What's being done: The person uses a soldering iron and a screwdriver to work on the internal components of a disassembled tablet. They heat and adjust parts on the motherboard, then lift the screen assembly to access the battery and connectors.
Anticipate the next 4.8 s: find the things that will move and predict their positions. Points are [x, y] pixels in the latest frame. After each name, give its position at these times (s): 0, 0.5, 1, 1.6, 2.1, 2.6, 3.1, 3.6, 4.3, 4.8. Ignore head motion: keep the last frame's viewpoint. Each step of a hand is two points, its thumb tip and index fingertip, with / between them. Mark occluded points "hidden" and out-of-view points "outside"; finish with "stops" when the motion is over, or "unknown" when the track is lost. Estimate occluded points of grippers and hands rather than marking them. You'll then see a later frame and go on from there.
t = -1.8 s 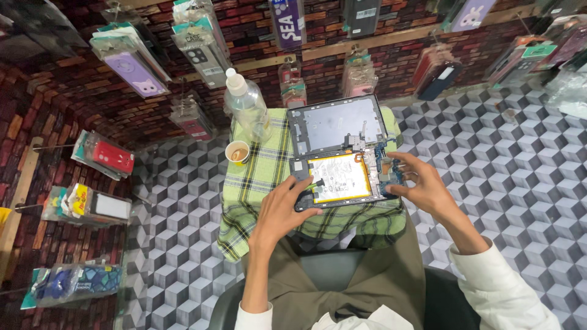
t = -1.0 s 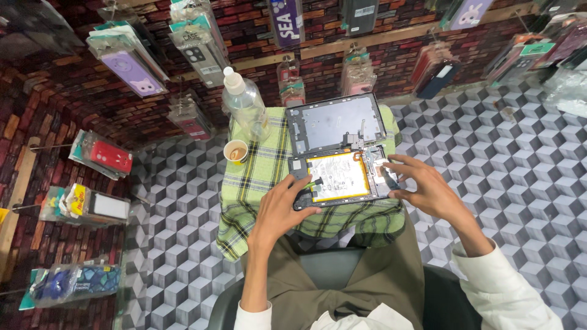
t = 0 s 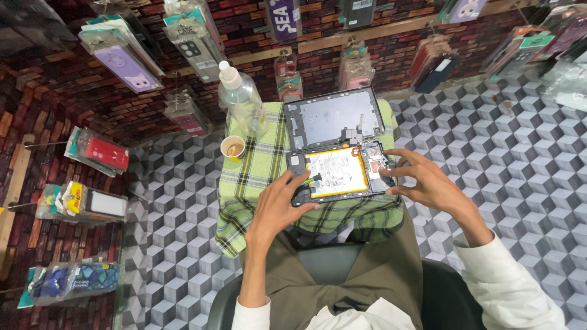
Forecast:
green and black screwdriver: [306, 182] [306, 185] [308, 185] [302, 193] [301, 198] [301, 197] [302, 196] [303, 201] [297, 198] [299, 198]
left hand: [318, 208]/[306, 171] [318, 210]/[307, 175] [317, 212]/[306, 174] [314, 210]/[300, 168] [315, 210]/[294, 176] stops
right hand: [388, 196]/[378, 172] [391, 194]/[379, 177] [389, 169]/[382, 152] [388, 150]/[383, 140] [381, 158]/[379, 149] [371, 162]/[380, 151] [377, 159]/[385, 140] [382, 178]/[389, 164] [369, 190]/[379, 168] [372, 184]/[378, 158]

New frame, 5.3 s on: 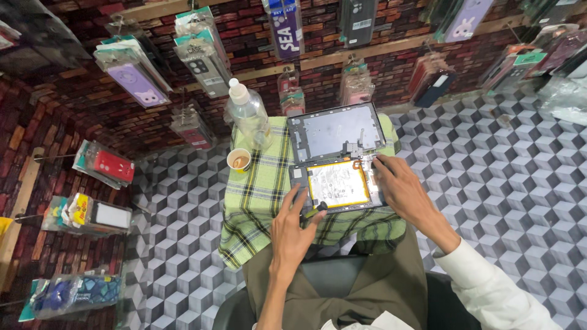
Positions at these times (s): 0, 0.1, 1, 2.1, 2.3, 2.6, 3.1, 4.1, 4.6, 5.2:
green and black screwdriver: [312, 213] [314, 212] [383, 222] [381, 222] [377, 216] [365, 195] [368, 190] [369, 187] [362, 201] [362, 197]
small gray metal shield plate: [353, 148] [353, 148] [352, 149] [368, 161] [371, 159] [369, 151] [359, 146] [373, 156] [370, 163] [372, 162]
left hand: [324, 214]/[305, 191] [325, 213]/[308, 189] [375, 227]/[374, 193] [373, 222]/[371, 194] [368, 216]/[369, 187] [355, 201]/[354, 169] [362, 196]/[354, 165] [369, 192]/[356, 163] [353, 203]/[355, 179] [356, 194]/[360, 176]
right hand: [377, 180]/[374, 160] [376, 180]/[374, 160] [377, 160]/[352, 142] [374, 185]/[366, 169] [379, 179]/[375, 166] [387, 168]/[379, 159] [388, 147]/[373, 139] [383, 178]/[373, 169] [382, 188]/[367, 178] [387, 198]/[366, 180]

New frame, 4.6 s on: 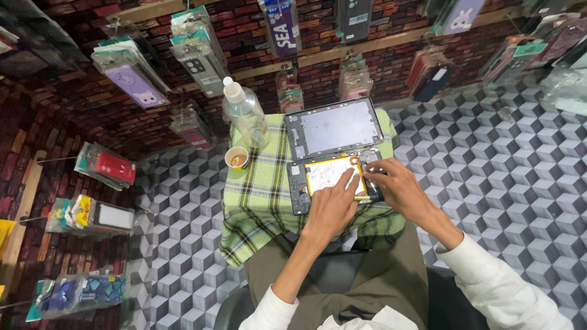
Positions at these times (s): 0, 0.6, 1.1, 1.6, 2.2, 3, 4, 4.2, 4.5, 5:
green and black screwdriver: [362, 198] [362, 193] [364, 192] [368, 191] [367, 198] [368, 197] [358, 196] [361, 186] [362, 181] [378, 159]
left hand: [353, 200]/[354, 175] [356, 191]/[360, 173] [361, 189]/[364, 162] [366, 196]/[364, 168] [374, 197]/[364, 170] [371, 195]/[361, 171] [361, 199]/[352, 155] [360, 195]/[357, 161] [350, 189]/[353, 167] [346, 185]/[348, 162]
right hand: [382, 184]/[367, 175] [387, 194]/[365, 176] [384, 195]/[370, 168] [391, 193]/[371, 170] [395, 184]/[368, 159] [393, 182]/[366, 159] [370, 213]/[358, 193] [370, 186]/[365, 170] [366, 188]/[360, 166] [381, 161]/[380, 156]

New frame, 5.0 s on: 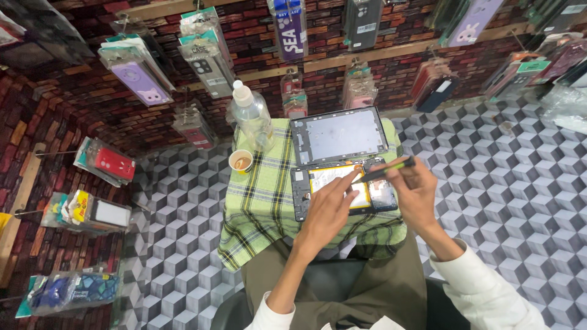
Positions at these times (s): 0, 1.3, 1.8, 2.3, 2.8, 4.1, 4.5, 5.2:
green and black screwdriver: [385, 170] [344, 119] [341, 117] [356, 123] [379, 144] [382, 149] stops
left hand: [353, 194]/[355, 171] [351, 192]/[348, 184] [349, 192]/[348, 186] [343, 189]/[341, 182] [344, 172]/[338, 157] [346, 169]/[345, 164] stops
right hand: [388, 171]/[387, 167] [341, 122]/[357, 101] [339, 120]/[355, 99] [351, 125]/[373, 102] [376, 146]/[398, 124] [379, 151]/[403, 128] [379, 153]/[404, 130] [378, 157]/[402, 134]

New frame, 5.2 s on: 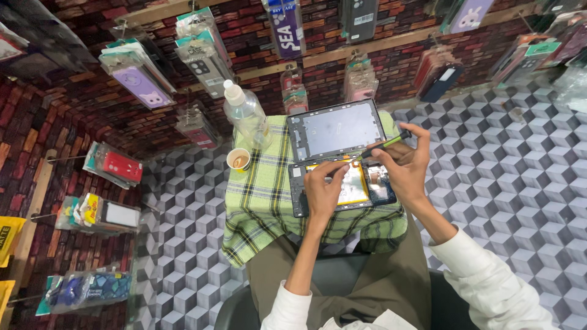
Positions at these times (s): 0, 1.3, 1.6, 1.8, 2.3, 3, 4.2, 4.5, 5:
right hand: [376, 151]/[400, 126] [378, 153]/[403, 129] [379, 153]/[403, 129] [381, 152]/[406, 128] [382, 154]/[405, 129] [380, 156]/[405, 132] [383, 154]/[409, 130] [383, 155]/[409, 131] [386, 154]/[414, 130]

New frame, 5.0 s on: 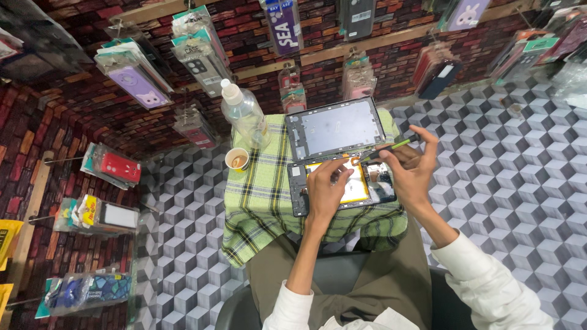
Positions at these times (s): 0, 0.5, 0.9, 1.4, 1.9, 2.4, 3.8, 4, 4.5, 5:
green and black screwdriver: [390, 148] [409, 138] [399, 139] [393, 142] [387, 145] [371, 149] [373, 139] [372, 143] [372, 139] [372, 145]
left hand: [350, 171]/[347, 159] [375, 177]/[371, 163] [384, 187]/[373, 165] [385, 188]/[374, 168] [383, 188]/[373, 172] [381, 188]/[370, 174] [387, 196]/[372, 168] stops
right hand: [384, 152]/[412, 127] [404, 142]/[434, 123] [394, 143]/[420, 122] [387, 147]/[412, 125] [384, 151]/[404, 131] [365, 153]/[376, 135] [369, 148]/[377, 123] [365, 149]/[377, 126] stops

